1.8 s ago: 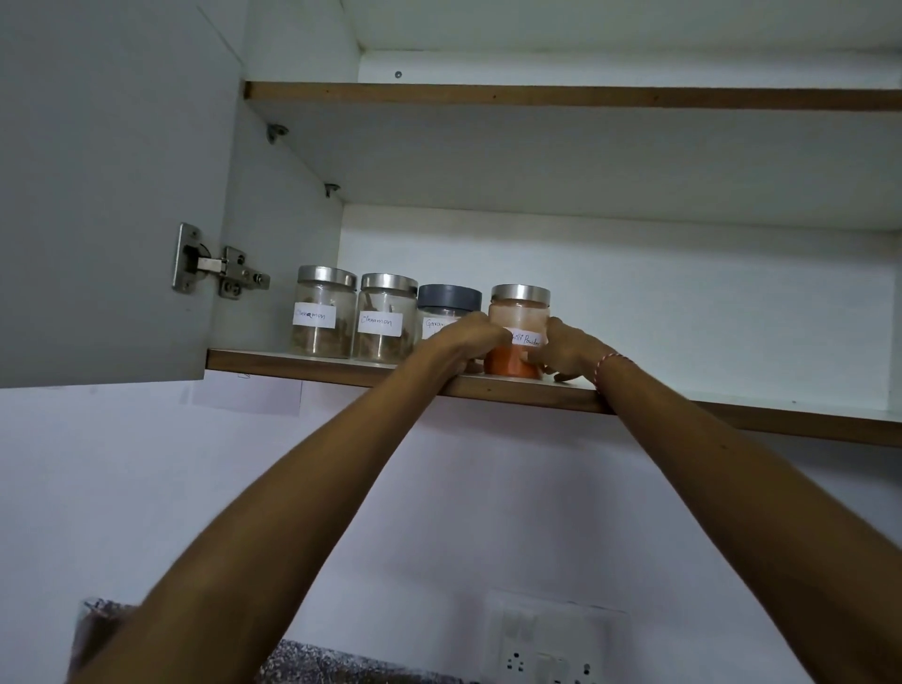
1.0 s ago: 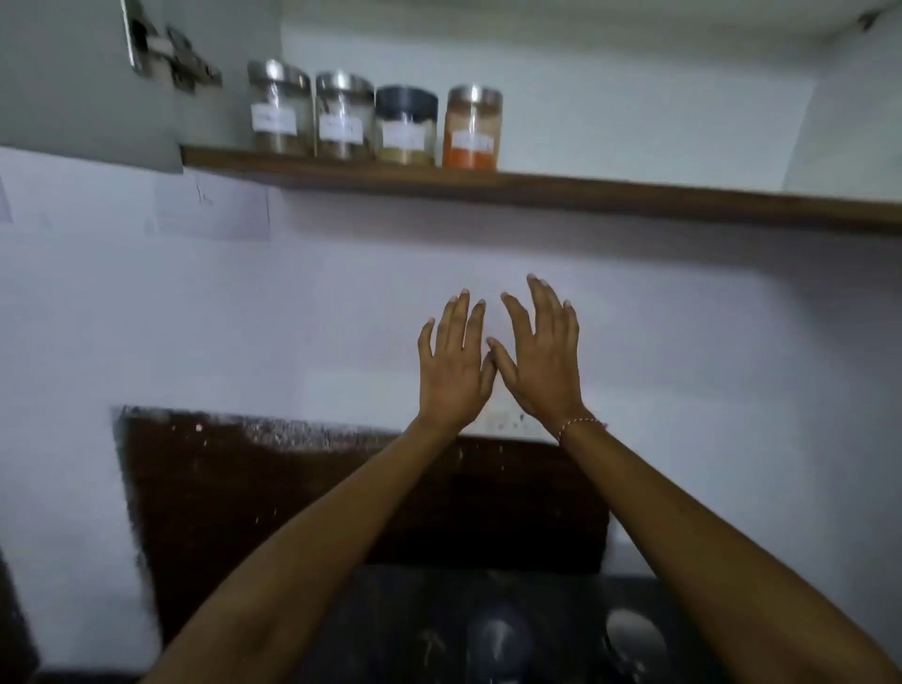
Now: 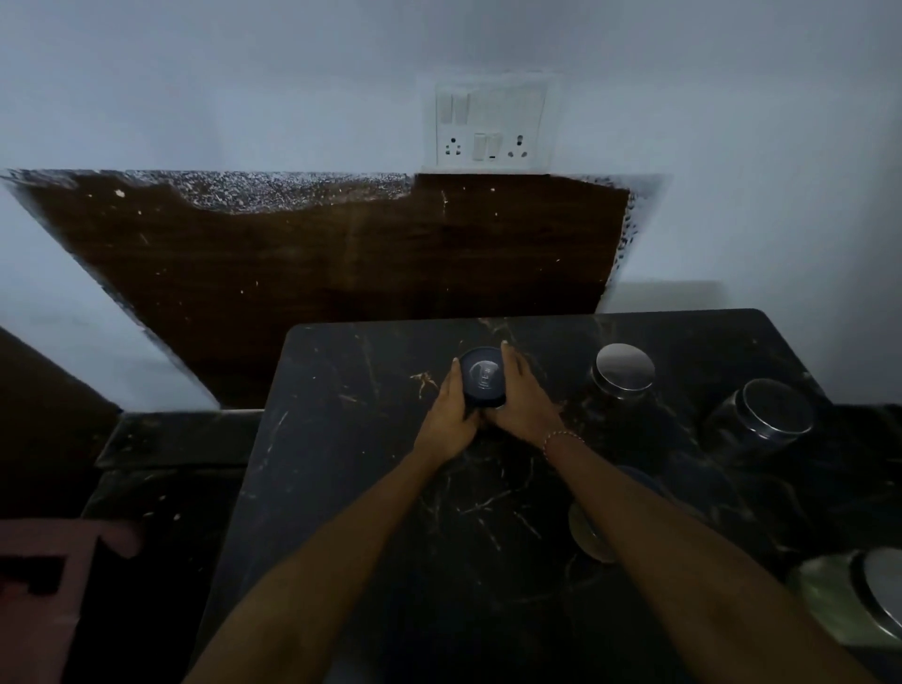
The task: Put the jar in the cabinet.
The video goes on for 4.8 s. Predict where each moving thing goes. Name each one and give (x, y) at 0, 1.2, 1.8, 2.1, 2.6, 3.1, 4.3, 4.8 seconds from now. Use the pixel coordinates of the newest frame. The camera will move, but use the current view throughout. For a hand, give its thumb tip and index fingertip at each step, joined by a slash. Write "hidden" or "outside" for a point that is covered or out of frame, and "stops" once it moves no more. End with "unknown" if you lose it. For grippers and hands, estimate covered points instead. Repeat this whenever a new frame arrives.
grey-lidded black pepper jar: (483, 384) (424, 355) (454, 283) (451, 176) outside hidden outside outside
left hand: (482, 409)/(453, 359) (409, 323)/(409, 330) (435, 309)/(436, 264) (421, 206)/(407, 162) outside unknown
right hand: (474, 411)/(507, 341) (436, 349)/(449, 315) (459, 312)/(468, 250) (460, 231)/(484, 126) outside unknown

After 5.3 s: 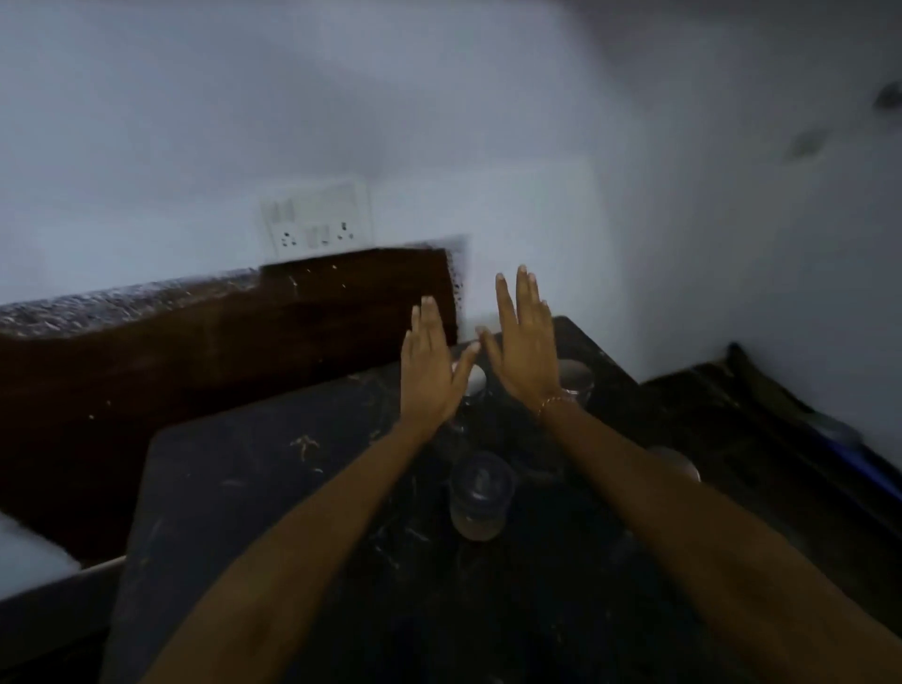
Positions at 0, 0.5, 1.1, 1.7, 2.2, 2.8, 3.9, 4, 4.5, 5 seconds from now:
grey-lidded coriander powder jar: (481, 495) (485, 494) (475, 497) (471, 466) (440, 436) (418, 389) outside outside outside outside
left hand: (475, 340)/(427, 300) (490, 495)/(460, 449) (437, 477)/(446, 465) (434, 428)/(446, 431) (434, 418)/(437, 407) (390, 403)/(398, 383) outside outside outside outside
right hand: (476, 325)/(501, 278) (470, 523)/(510, 454) (457, 530)/(494, 453) (444, 480)/(482, 417) (433, 456)/(446, 412) (421, 418)/(444, 363) outside outside outside outside

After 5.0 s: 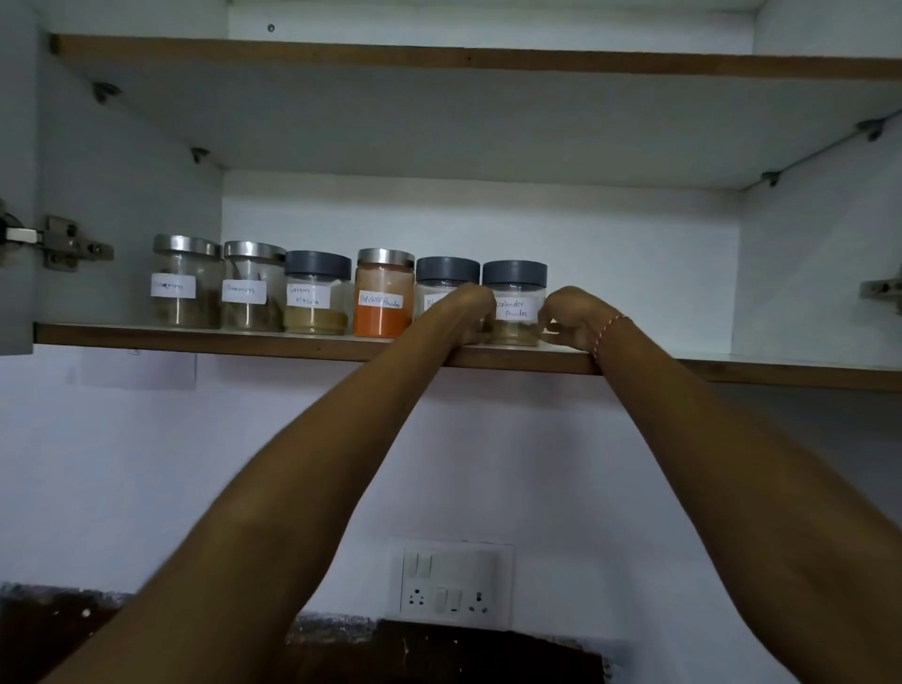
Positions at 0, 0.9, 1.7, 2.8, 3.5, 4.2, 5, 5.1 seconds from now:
steel-lidded cloves jar: outside outside outside outside (655, 650) (700, 280) (596, 302) (600, 305)
left hand: (487, 322)/(494, 310) outside outside outside (614, 611)/(586, 552) (658, 278)/(630, 290) (572, 319)/(563, 303) (572, 322)/(563, 304)
right hand: (542, 330)/(535, 315) outside outside outside (652, 661)/(682, 563) (699, 294)/(712, 258) (621, 319)/(609, 294) (620, 324)/(611, 308)

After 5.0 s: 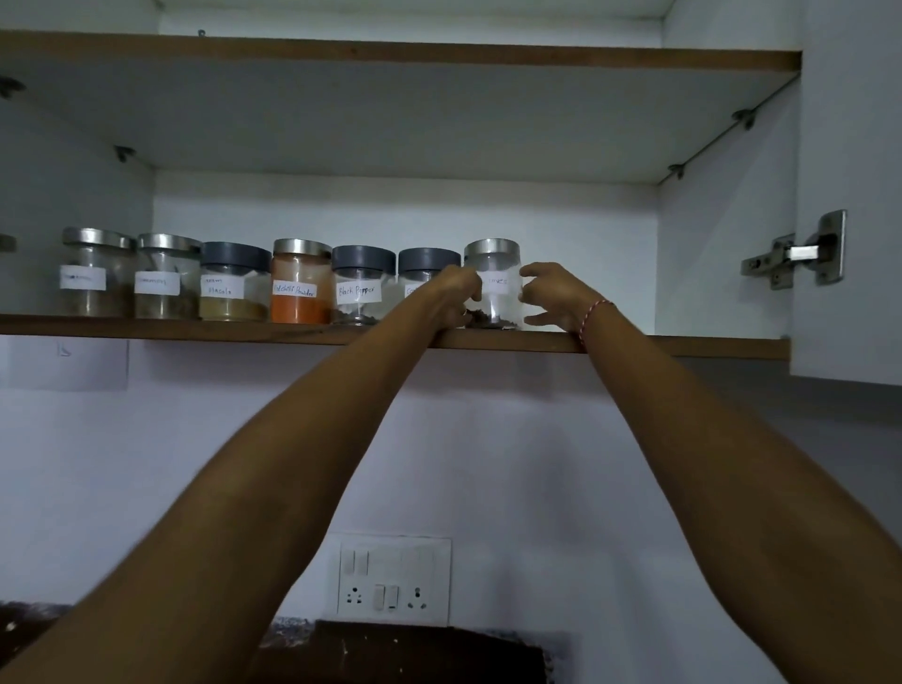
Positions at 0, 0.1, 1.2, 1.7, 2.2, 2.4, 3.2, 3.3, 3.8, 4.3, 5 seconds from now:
steel-lidded green fennel jar: hidden hidden hidden hidden hidden hidden outside outside (633, 443) (589, 241) (570, 289)
left hand: (475, 302)/(473, 289) (475, 305)/(473, 290) outside outside outside outside outside outside (576, 436)/(562, 407) (562, 249)/(553, 259) (537, 301)/(553, 298)
right hand: (525, 302)/(519, 280) (523, 307)/(521, 293) outside unknown

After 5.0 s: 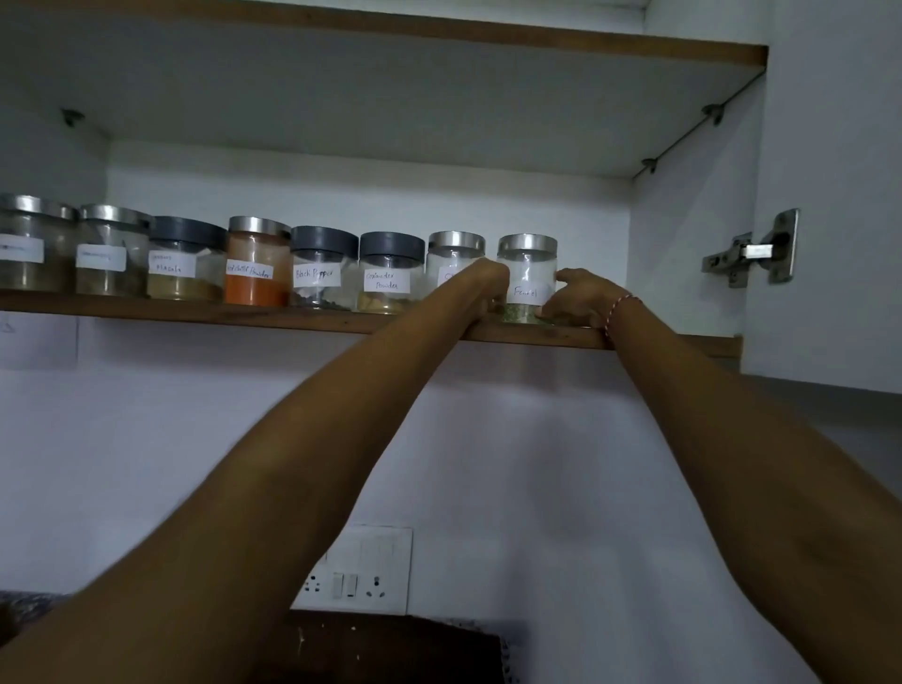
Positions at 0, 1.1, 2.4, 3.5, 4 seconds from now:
steel-lidded black pepper jar: outside outside outside (584, 631) (639, 266)
left hand: (497, 291)/(513, 289) outside outside (547, 635)/(541, 545) (605, 294)/(576, 263)
right hand: (540, 318)/(546, 289) outside outside (589, 672)/(626, 573) (650, 309)/(677, 243)

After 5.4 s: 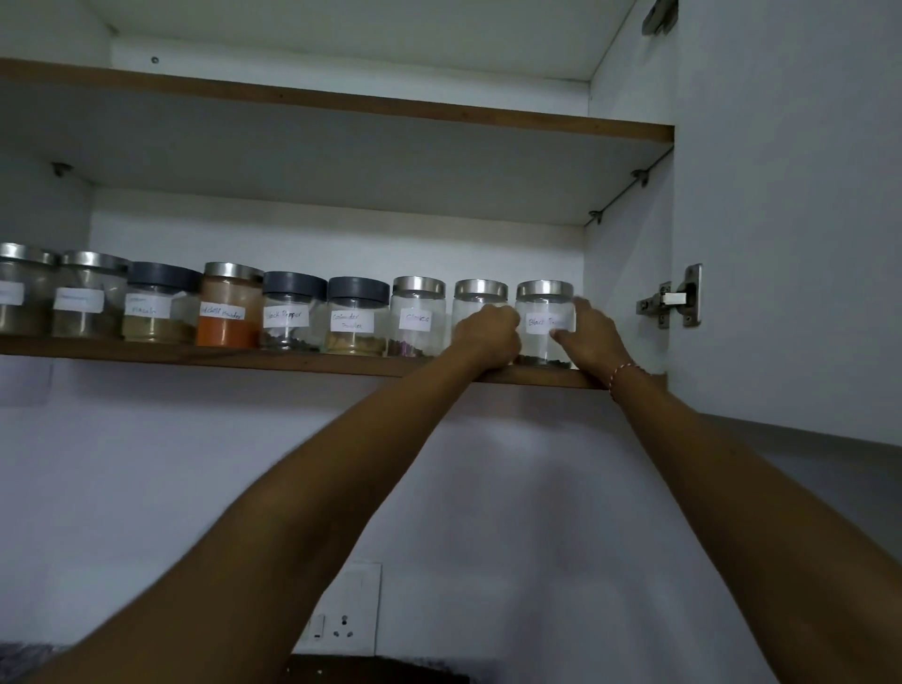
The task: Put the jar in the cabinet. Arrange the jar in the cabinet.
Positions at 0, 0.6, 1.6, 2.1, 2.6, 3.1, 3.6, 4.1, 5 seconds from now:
steel-lidded jar of brown spice: (23, 289) (23, 289) outside outside (1, 292) outside stops
steel-lidded jar of brown seeds: (89, 295) (89, 295) (45, 294) (79, 297) (84, 300) (40, 295) stops
steel-lidded black pepper jar: (544, 323) (481, 317) hidden hidden hidden hidden hidden hidden hidden
left hand: (507, 333)/(510, 325) (204, 311)/(221, 263) outside/(12, 236) (35, 287)/(60, 269) (62, 281)/(87, 281) (54, 273)/(77, 233) (135, 265)/(168, 269) (151, 276)/(176, 280) (151, 280)/(177, 263)
right hand: (556, 329)/(568, 302) (286, 307)/(294, 255) (66, 279)/(59, 256) (108, 286)/(115, 273) (121, 292)/(128, 280) (98, 272)/(88, 246) (201, 249)/(209, 227) (222, 272)/(217, 262) (229, 285)/(223, 261)

